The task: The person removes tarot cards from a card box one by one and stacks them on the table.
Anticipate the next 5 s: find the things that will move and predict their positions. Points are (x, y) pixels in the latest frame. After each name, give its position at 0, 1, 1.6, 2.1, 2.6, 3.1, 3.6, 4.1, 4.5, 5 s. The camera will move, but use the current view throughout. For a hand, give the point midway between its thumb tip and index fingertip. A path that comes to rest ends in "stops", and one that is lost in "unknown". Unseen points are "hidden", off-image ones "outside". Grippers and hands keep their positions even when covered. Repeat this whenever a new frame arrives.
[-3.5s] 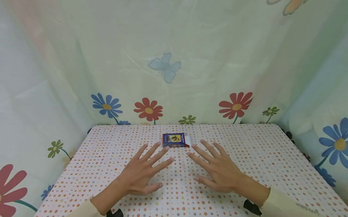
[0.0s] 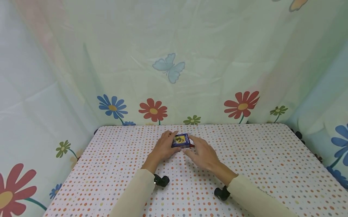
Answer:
blue tarot card box: (180, 140) (170, 149) (170, 165) (168, 176) (165, 180) stops
left hand: (187, 140) (178, 150) (178, 166) (176, 176) (174, 181) stops
right hand: (194, 142) (194, 153) (196, 162) (196, 168) (193, 170) (194, 170) (191, 172) (189, 175) stops

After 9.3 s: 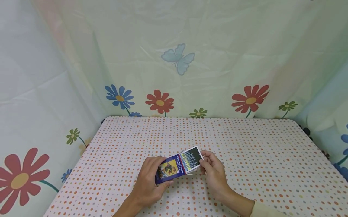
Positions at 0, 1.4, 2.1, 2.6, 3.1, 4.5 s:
black, blue and red tarot card: (191, 160) (192, 156) (193, 154) (197, 153) (202, 150) (200, 156)
right hand: (208, 157) (210, 149) (212, 146) (214, 144) (216, 140) (210, 143)

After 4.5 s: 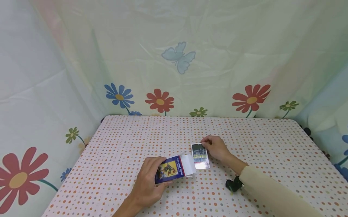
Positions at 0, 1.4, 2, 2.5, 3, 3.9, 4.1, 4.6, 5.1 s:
right hand: (210, 143) (210, 144) (212, 141) (213, 142) (210, 144) (204, 151) (203, 152) (199, 158) (193, 163)

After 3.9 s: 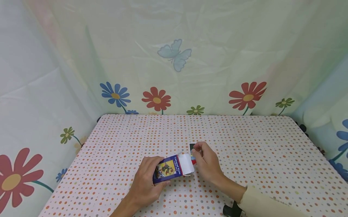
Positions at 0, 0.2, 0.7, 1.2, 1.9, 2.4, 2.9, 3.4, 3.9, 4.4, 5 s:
right hand: (202, 149) (200, 150) (196, 156) (190, 162) (189, 166) (191, 167) (194, 170) (197, 169) (195, 170) (192, 172) (192, 173)

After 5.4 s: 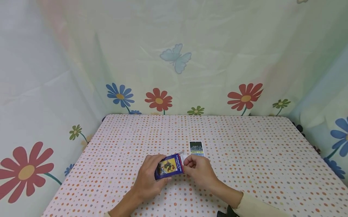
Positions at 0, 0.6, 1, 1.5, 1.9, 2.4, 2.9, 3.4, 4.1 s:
dark striped tarot card with white figure: hidden (183, 158) (183, 157) (184, 154) (185, 153) (185, 152) (188, 151) (190, 150) (196, 147)
right hand: (191, 167) (194, 159) (195, 156) (198, 157) (201, 153) (202, 151) (206, 145) (206, 141) (208, 136)

